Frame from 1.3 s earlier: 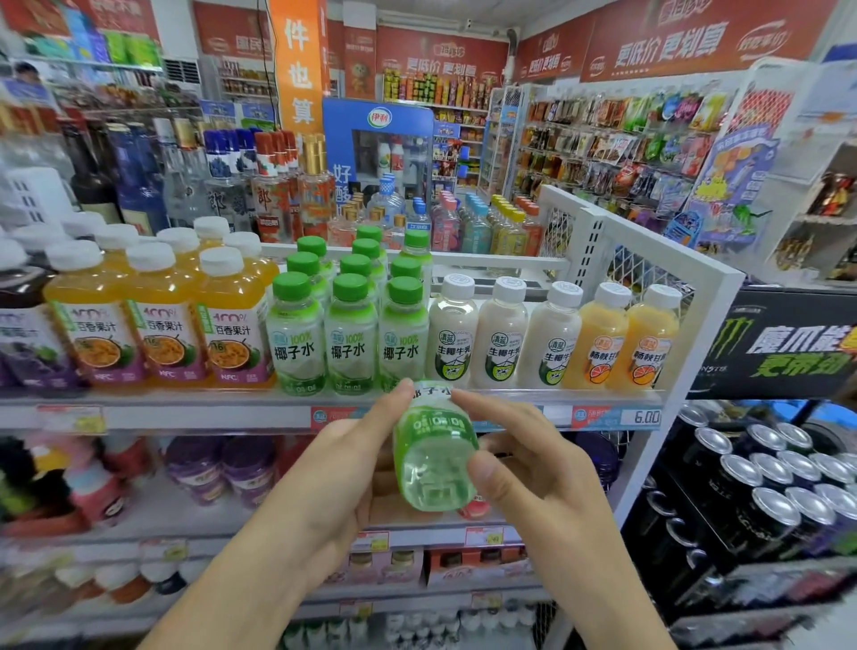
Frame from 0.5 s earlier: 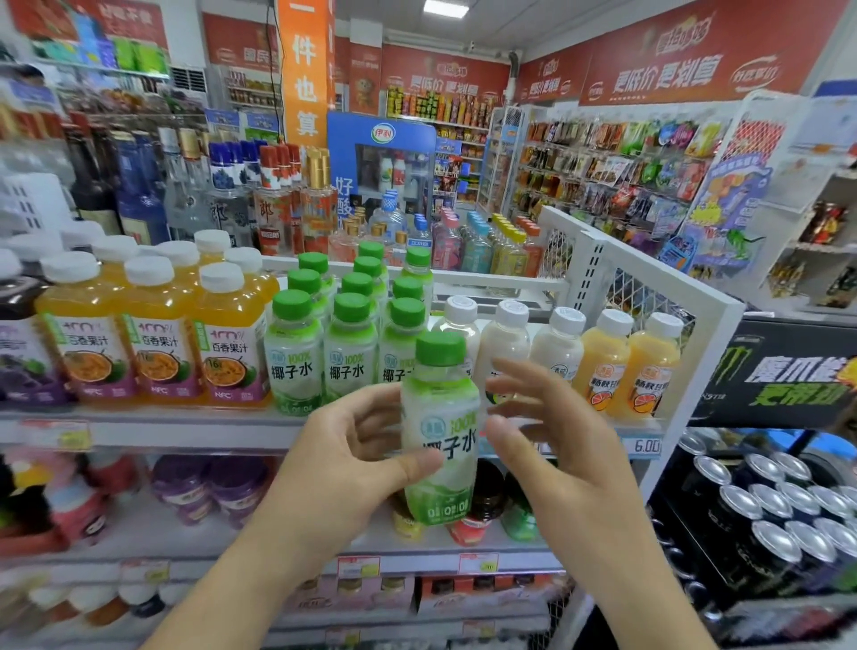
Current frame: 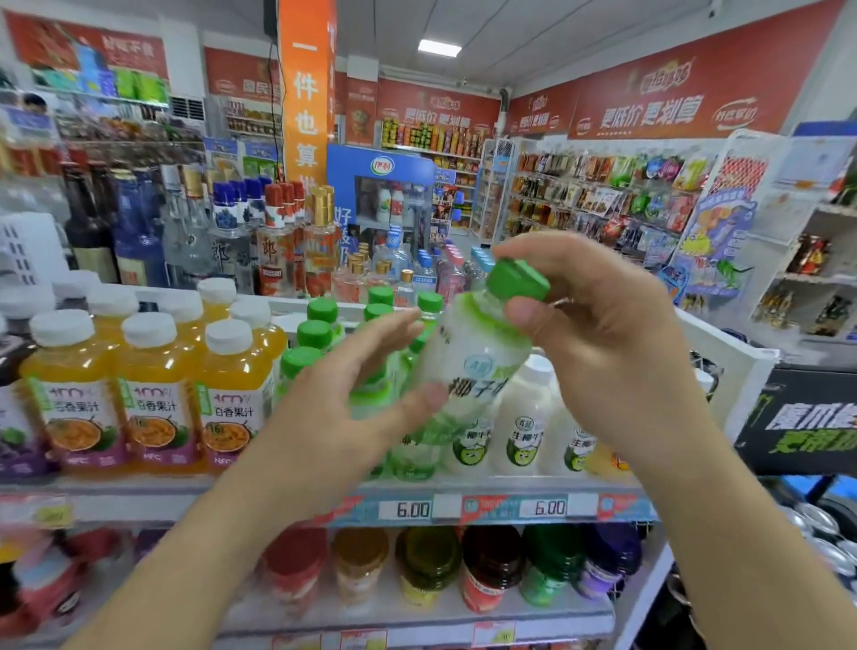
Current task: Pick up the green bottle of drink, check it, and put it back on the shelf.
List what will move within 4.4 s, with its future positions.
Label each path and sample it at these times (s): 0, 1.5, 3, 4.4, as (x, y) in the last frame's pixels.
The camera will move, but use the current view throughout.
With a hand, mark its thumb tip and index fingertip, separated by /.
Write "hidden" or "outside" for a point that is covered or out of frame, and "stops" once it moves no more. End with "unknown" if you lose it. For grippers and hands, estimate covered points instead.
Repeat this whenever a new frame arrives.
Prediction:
green-capped coconut water bottle: (469, 359) (424, 330) stops
green-capped coconut water bottle: (428, 312) (428, 312) (503, 416) (500, 491)
left hand: (445, 393)/(425, 312) (383, 352)/(378, 335) (533, 438)/(489, 375) (515, 505)/(526, 483)
right hand: (505, 313)/(498, 267) (433, 282)/(429, 283) (543, 301)/(522, 308) (540, 559)/(549, 475)

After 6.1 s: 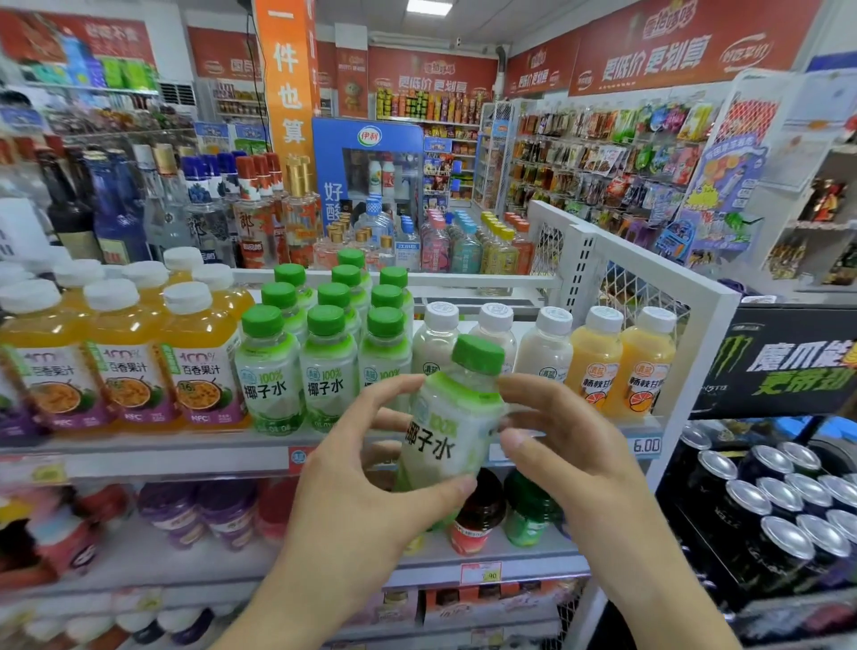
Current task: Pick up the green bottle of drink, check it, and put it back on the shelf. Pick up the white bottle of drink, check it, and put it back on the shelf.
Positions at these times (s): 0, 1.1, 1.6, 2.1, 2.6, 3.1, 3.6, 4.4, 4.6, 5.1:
green-capped coconut water bottle: (450, 426) hidden hidden (391, 264) stops
white coconut milk bottle: (435, 335) (435, 335) (435, 335) (435, 335) (439, 347) (478, 424) (483, 435) (483, 425) (472, 426) (463, 422)
left hand: (478, 494)/(427, 383) (367, 303)/(370, 279) (367, 317)/(357, 319) (364, 312)/(357, 305) (379, 323)/(381, 291) (477, 461)/(469, 408) (471, 463)/(461, 415) (457, 437)/(479, 421) (472, 440)/(477, 417) (432, 398)/(454, 412)

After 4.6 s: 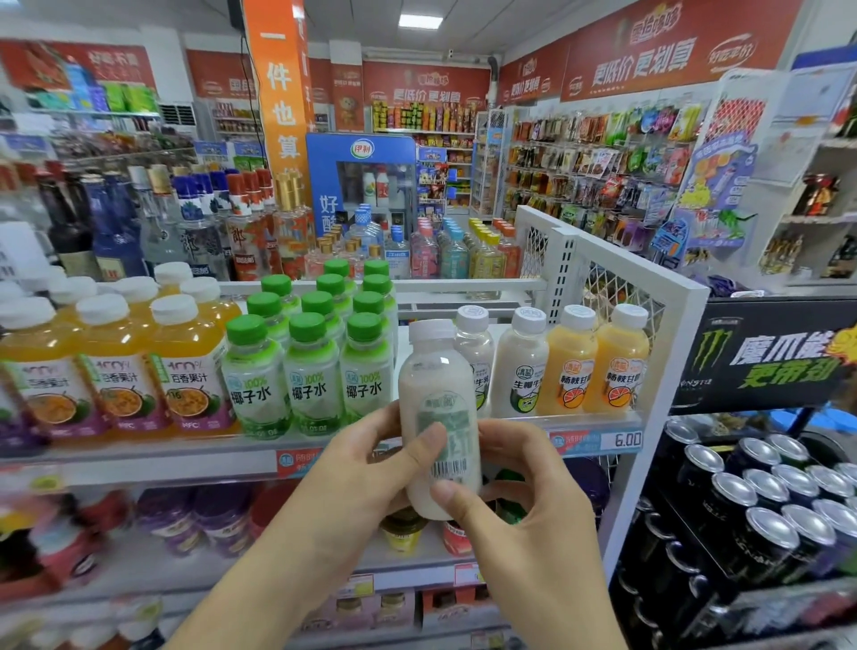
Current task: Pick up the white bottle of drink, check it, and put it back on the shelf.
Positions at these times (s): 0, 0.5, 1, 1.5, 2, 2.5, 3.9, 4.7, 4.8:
white coconut milk bottle: (439, 421) (433, 419) (443, 414) (436, 436) (435, 453) (442, 417) (418, 358) stops
white coconut milk bottle: (473, 351) (473, 351) (473, 351) (473, 351) (473, 351) (473, 351) (473, 351) (455, 342) (462, 370)
left hand: (436, 434)/(447, 413) (402, 396)/(427, 410) (424, 403)/(432, 414) (426, 402)/(458, 432) (420, 395)/(454, 453) (440, 456)/(432, 375) (393, 353)/(389, 307) (493, 400)/(468, 330) (491, 420)/(467, 360)
right hand: (437, 491)/(463, 442) (452, 499)/(462, 405) (467, 482)/(483, 395) (461, 484)/(461, 397) (455, 463)/(453, 409) (457, 398)/(464, 324) (440, 343)/(436, 282) (486, 304)/(483, 278) (486, 318)/(482, 297)

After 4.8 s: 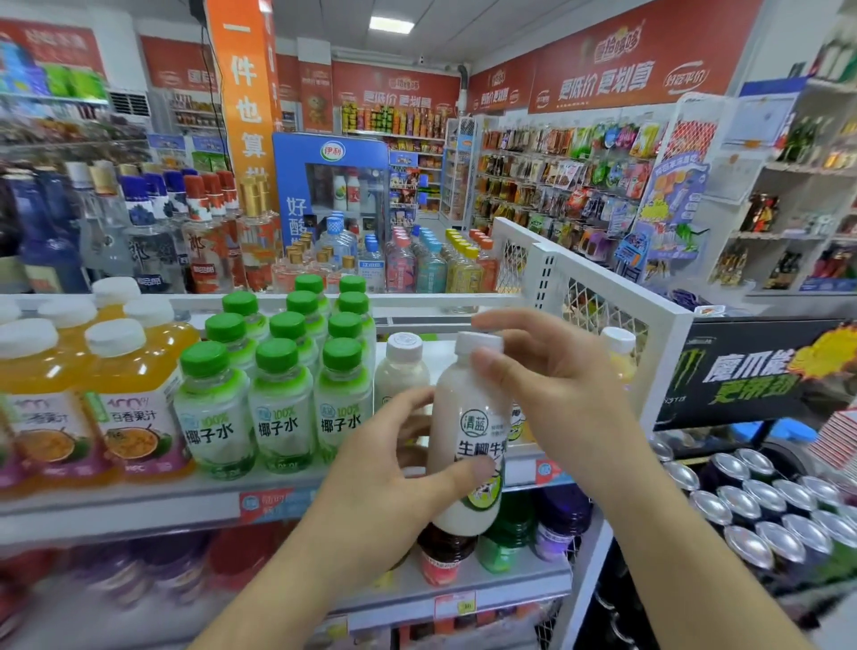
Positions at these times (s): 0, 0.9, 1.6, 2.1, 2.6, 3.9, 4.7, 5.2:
white coconut milk bottle: (470, 433) (443, 534) (462, 513) (479, 476) (483, 463) (444, 515) (461, 488) (477, 408)
left hand: (489, 469)/(459, 397) (457, 542)/(427, 481) (454, 500)/(438, 466) (462, 480)/(471, 446) (469, 460)/(472, 449) (429, 467)/(447, 485) (490, 520)/(466, 443) (474, 436)/(434, 344)
right hand: (481, 351)/(477, 328) (490, 534)/(482, 490) (494, 539)/(494, 489) (505, 526)/(506, 455) (507, 519)/(523, 456) (479, 569)/(478, 485) (501, 466)/(508, 390) (493, 362)/(477, 328)

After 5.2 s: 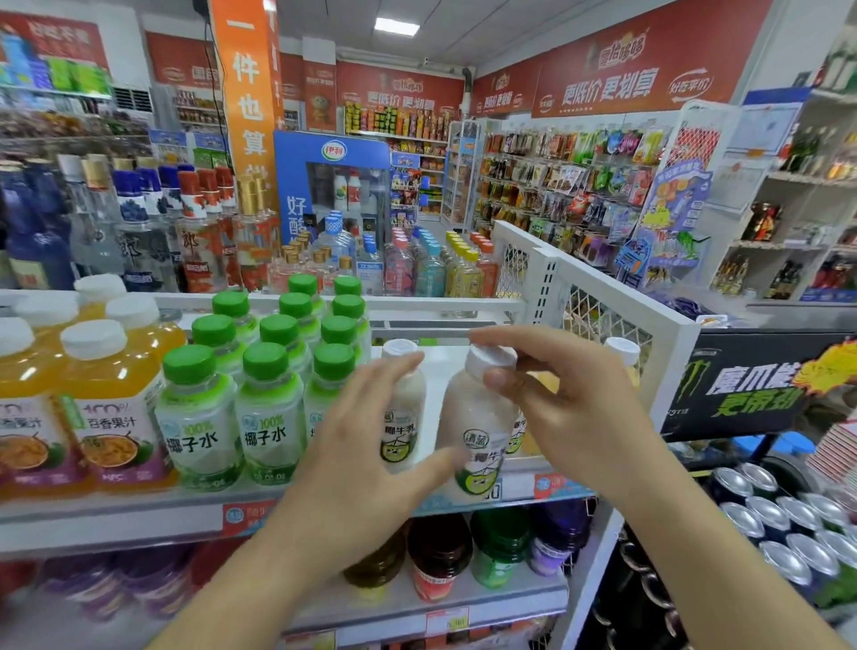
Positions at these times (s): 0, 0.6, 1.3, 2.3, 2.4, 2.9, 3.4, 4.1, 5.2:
white coconut milk bottle: (475, 423) (451, 397) (460, 396) stops
white coconut milk bottle: (516, 432) (516, 432) (498, 394) (569, 515) (572, 519) (583, 517) (575, 505) (557, 497) (551, 511)
left hand: (471, 454)/(431, 354) (430, 430)/(412, 353) (426, 423)/(409, 350) (576, 525)/(542, 487) (573, 527)/(544, 488) (564, 521)/(547, 482) (563, 517)/(534, 463) (521, 495)/(516, 458) (519, 497)/(528, 484)
right hand: (493, 374)/(476, 338) (464, 364)/(446, 338) (508, 380)/(504, 337) (580, 538)/(573, 472) (584, 547)/(580, 485) (606, 543)/(576, 481) (572, 548)/(587, 480) (576, 542)/(556, 481) (570, 618)/(578, 500)

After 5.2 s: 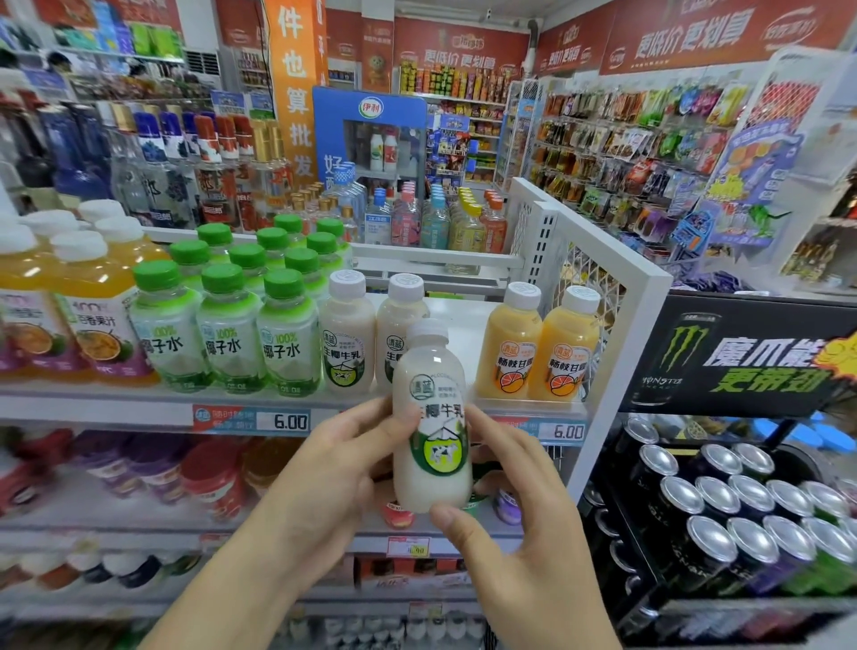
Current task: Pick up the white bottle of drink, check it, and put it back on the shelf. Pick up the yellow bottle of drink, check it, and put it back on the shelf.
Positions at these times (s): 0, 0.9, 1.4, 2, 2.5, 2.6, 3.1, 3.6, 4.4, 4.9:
white coconut milk bottle: (430, 418) (433, 433) (446, 395) (440, 303) (465, 303) stops
yellow mango drink bottle: (512, 340) (512, 340) (512, 340) (512, 340) (512, 340) (512, 340) (545, 323) (497, 399) (470, 404) (479, 399)
left hand: (414, 408)/(436, 404) (438, 445)/(433, 421) (452, 450)/(459, 367) (450, 349)/(418, 261) (442, 348)/(418, 264) (446, 345)/(421, 258) (502, 355)/(485, 296) (512, 413)/(463, 365) (458, 408)/(448, 389) (458, 395)/(458, 374)
right hand: (441, 517)/(465, 415) (490, 474)/(480, 423) (472, 374)/(467, 329) (455, 299)/(450, 268) (479, 315)/(482, 259) (500, 306)/(504, 261) (551, 278)/(560, 223) (554, 394)/(545, 351) (520, 444)/(509, 403) (484, 439)/(506, 396)

